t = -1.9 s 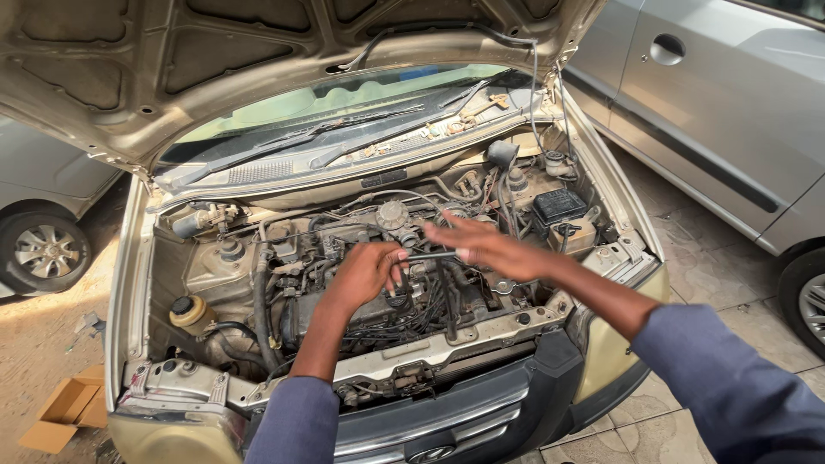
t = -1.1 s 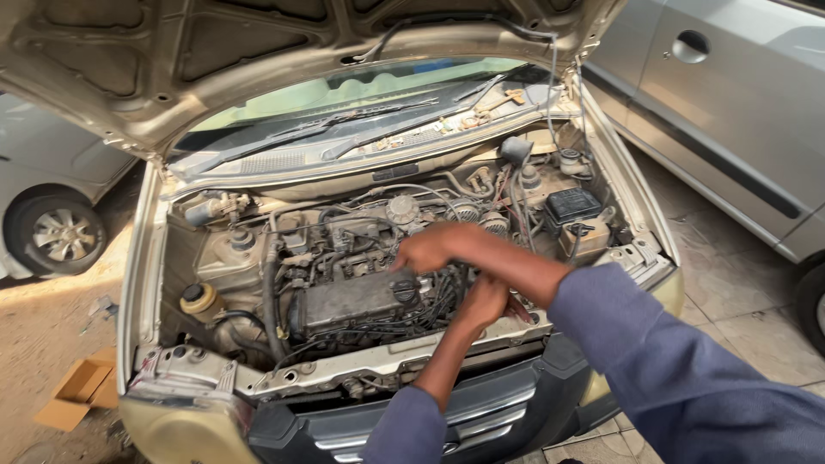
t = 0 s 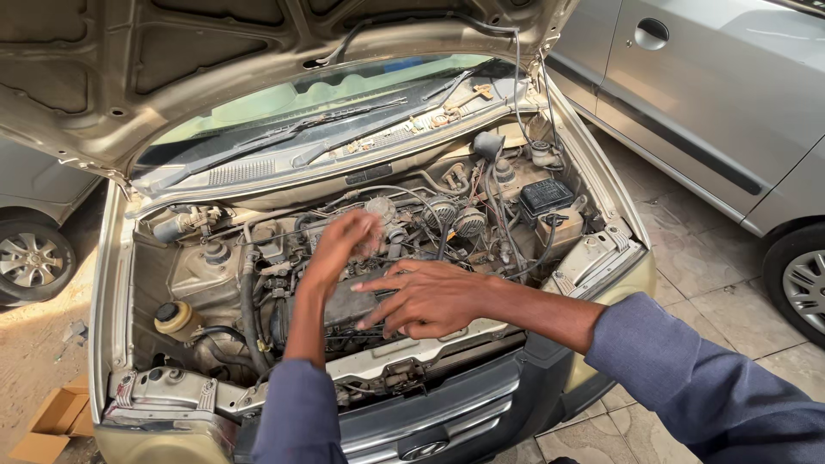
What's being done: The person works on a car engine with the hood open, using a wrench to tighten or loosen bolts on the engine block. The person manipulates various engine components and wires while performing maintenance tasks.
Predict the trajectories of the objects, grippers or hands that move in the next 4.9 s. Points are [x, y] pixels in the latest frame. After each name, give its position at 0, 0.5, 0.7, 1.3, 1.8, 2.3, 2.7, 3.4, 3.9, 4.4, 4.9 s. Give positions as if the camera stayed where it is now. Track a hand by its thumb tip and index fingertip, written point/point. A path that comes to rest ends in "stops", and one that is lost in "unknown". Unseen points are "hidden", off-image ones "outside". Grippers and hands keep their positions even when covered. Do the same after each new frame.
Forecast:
left hand: [368, 221]/[379, 225] [445, 239]/[444, 244] [417, 229]/[413, 242] [406, 276]/[411, 293] [467, 273]/[481, 305] [434, 231]/[471, 245] [388, 340]/[402, 332] [441, 247]/[441, 243] [404, 235]/[402, 242] [437, 280]/[441, 306] [480, 255]/[484, 291]
right hand: [409, 327]/[397, 333] [411, 332]/[399, 333] [428, 316]/[402, 317] [443, 235]/[419, 239] [409, 222]/[421, 231] [370, 324]/[364, 321] [383, 324]/[371, 313] [387, 352]/[382, 342] [430, 298]/[397, 281] [426, 225]/[424, 227] [384, 263]/[408, 259]

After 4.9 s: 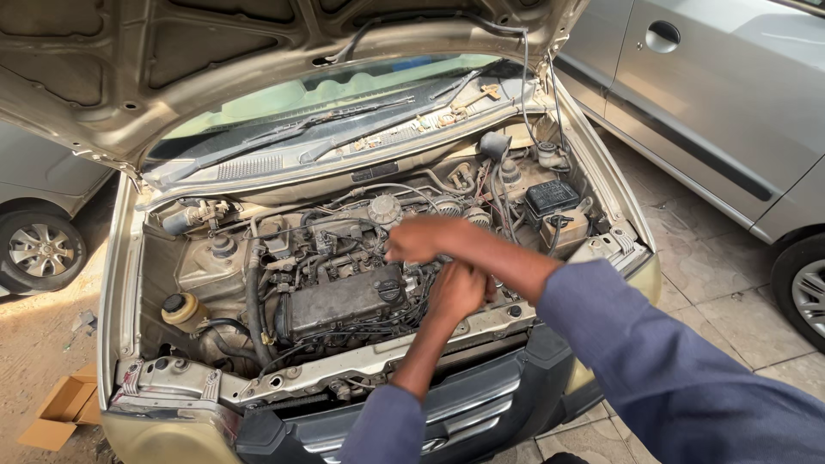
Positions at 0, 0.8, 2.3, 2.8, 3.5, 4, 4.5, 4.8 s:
black T-handle socket wrench: [441, 264] [446, 256] [423, 259] [428, 256] [437, 250] [437, 254] stops
left hand: [484, 255]/[487, 291] [323, 273]/[342, 279] [429, 280]/[442, 306] [479, 216]/[496, 244] [377, 271]/[384, 259] [458, 251]/[483, 247] [413, 226]/[404, 236] [415, 271]/[406, 301]
right hand: [388, 260]/[412, 257] [385, 309]/[399, 303] [418, 222]/[414, 230] [378, 291]/[373, 289] [357, 317]/[351, 314] [379, 331]/[378, 323] [440, 281]/[414, 285] [451, 224]/[427, 242]

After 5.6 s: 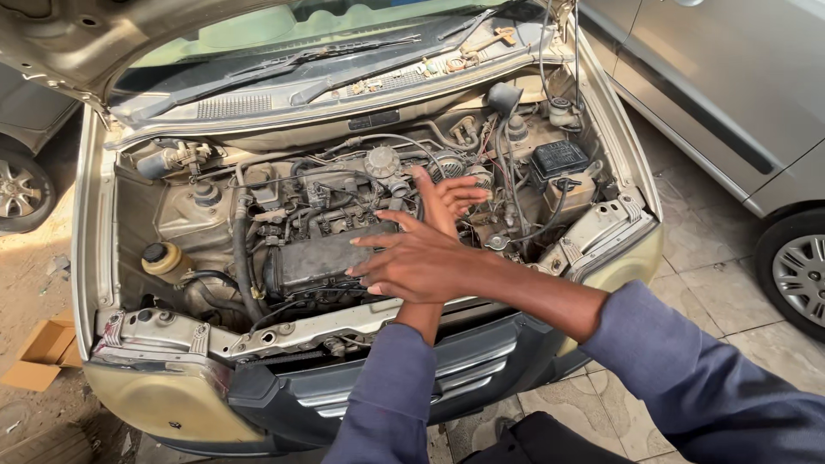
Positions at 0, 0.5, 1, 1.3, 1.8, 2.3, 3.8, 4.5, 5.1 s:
black T-handle socket wrench: [420, 213] [454, 231] [447, 242] [450, 246] [444, 226] [438, 194] hidden [556, 277] [425, 210]
left hand: [423, 173]/[473, 181] [408, 295]/[418, 304] [431, 195]/[461, 175] [423, 190]/[436, 175] [450, 237]/[449, 255] [458, 190]/[493, 210] [440, 299]/[437, 285] [497, 314]/[495, 303] [386, 253]/[384, 235]
right hand: [371, 298]/[369, 290] [416, 249]/[413, 246] [410, 275]/[452, 262] [432, 247]/[415, 250] [421, 178]/[414, 191] [382, 253]/[383, 253] [403, 264]/[389, 255] [590, 257]/[583, 215] [449, 197]/[432, 155]

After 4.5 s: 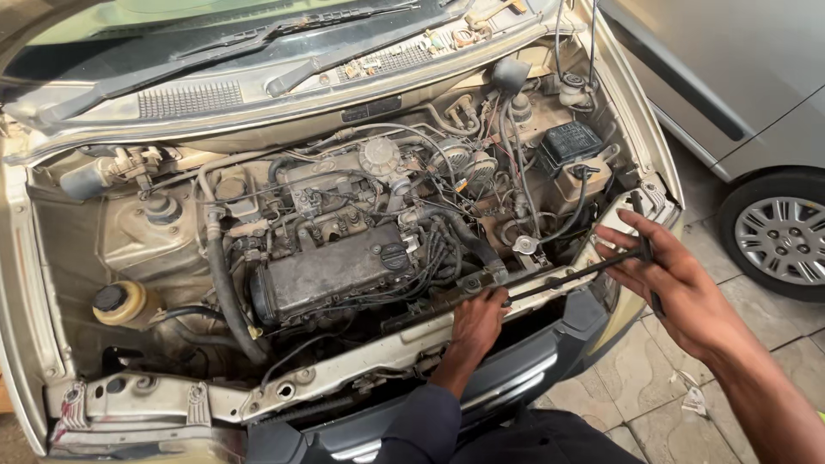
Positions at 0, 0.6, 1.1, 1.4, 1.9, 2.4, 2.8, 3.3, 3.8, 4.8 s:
black T-handle socket wrench: [580, 272] [438, 211] [424, 220] [419, 228] [405, 240] [397, 242] [393, 244] [404, 235] [387, 239] [392, 244]
left hand: [508, 307]/[504, 294] [387, 255]/[380, 234] [340, 313]/[345, 304] [344, 305]/[347, 296] [393, 255]/[388, 255] [414, 269]/[414, 270] [388, 252]/[379, 244] [398, 255]/[406, 256] [384, 250]/[368, 220] [383, 252]/[378, 250]
right hand: [639, 261]/[623, 212] [463, 195]/[443, 148] [442, 229]/[417, 191] [433, 242]/[402, 207] [421, 238]/[394, 226] [392, 248]/[384, 224] [406, 248]/[388, 240] [392, 232]/[404, 191] [411, 248]/[390, 238] [406, 241]/[403, 235]

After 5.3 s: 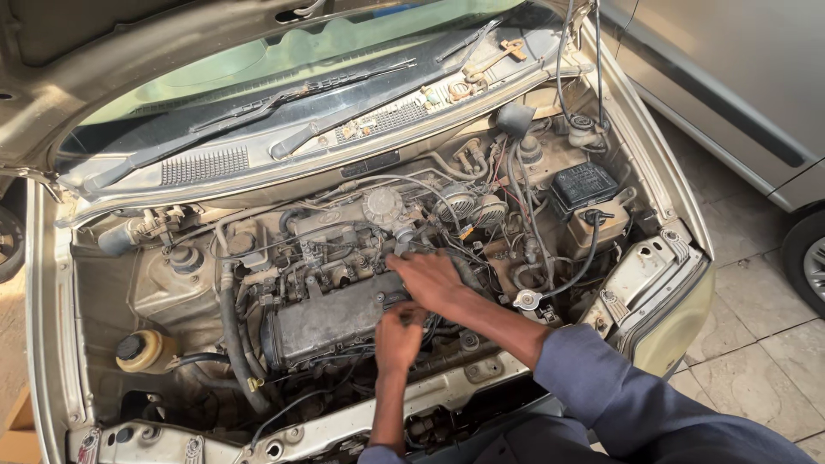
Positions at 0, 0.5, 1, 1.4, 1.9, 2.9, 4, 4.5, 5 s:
black T-handle socket wrench: [402, 295] [399, 280] [393, 270] [397, 276] [393, 280] [393, 271] [403, 273] [397, 269] [404, 279]
left hand: [420, 309]/[418, 306] [387, 291]/[386, 295] [379, 280]/[385, 269] [382, 284]/[386, 281] [398, 297]/[377, 271] [395, 279]/[385, 269] [404, 281]/[391, 283] [387, 283]/[385, 277] [397, 283]/[394, 282]
right hand: [417, 285]/[402, 267] [404, 284]/[407, 275] [420, 287]/[405, 283] [420, 277]/[418, 275] [407, 279]/[393, 256] [423, 263]/[401, 264] [417, 274]/[416, 260] [419, 273]/[409, 251] [406, 269]/[427, 267]

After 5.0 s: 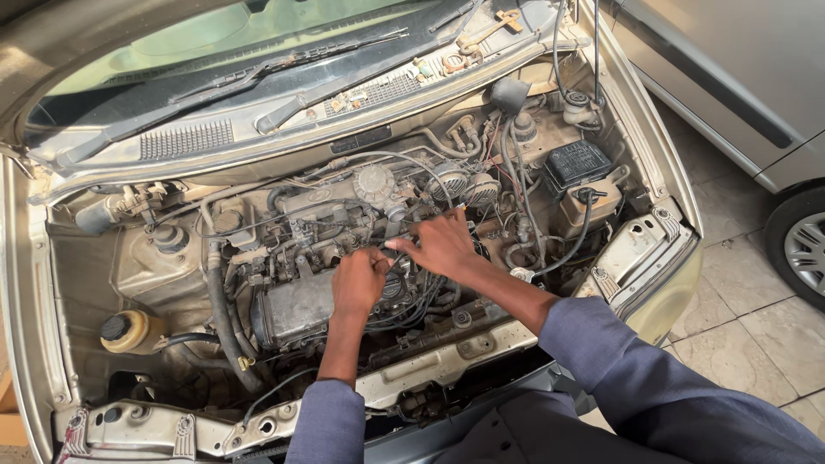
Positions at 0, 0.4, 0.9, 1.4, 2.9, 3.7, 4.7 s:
black T-handle socket wrench: [396, 259] [387, 255] [390, 262] [390, 258] [382, 254] [404, 245] [395, 256]
left hand: [389, 263]/[386, 262] [385, 266]/[381, 255] [399, 276]/[387, 264] [389, 266]/[380, 262] [381, 264]/[376, 235] [400, 273]/[392, 273] [403, 280]/[387, 254]
right hand: [398, 248]/[419, 247] [408, 246]/[397, 240] [393, 263]/[415, 257] [410, 260]/[392, 253] [413, 256]/[386, 247] [403, 252]/[422, 238] [400, 261]/[394, 245]

